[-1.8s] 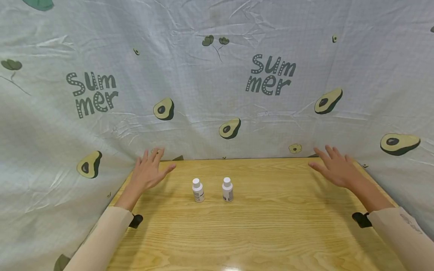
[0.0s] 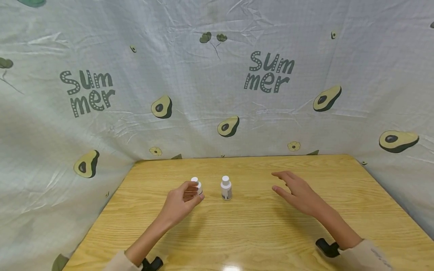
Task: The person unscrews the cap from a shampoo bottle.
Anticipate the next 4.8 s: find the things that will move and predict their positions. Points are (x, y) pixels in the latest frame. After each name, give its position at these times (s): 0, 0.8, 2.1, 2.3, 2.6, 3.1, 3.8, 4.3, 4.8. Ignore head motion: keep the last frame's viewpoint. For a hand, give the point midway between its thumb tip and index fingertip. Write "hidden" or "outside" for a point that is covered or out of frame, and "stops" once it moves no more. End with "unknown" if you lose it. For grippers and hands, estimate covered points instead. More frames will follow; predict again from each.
small white shampoo bottle with screw cap: (226, 189) (226, 189) (231, 187) (233, 187) (235, 188) (236, 190) (236, 191) stops
left hand: (199, 190) (218, 188) (233, 186) (235, 187) (237, 188) (237, 192) (237, 194) stops
right hand: (269, 180) (251, 179) (237, 174) (236, 174) (237, 177) (237, 182) (238, 185) stops

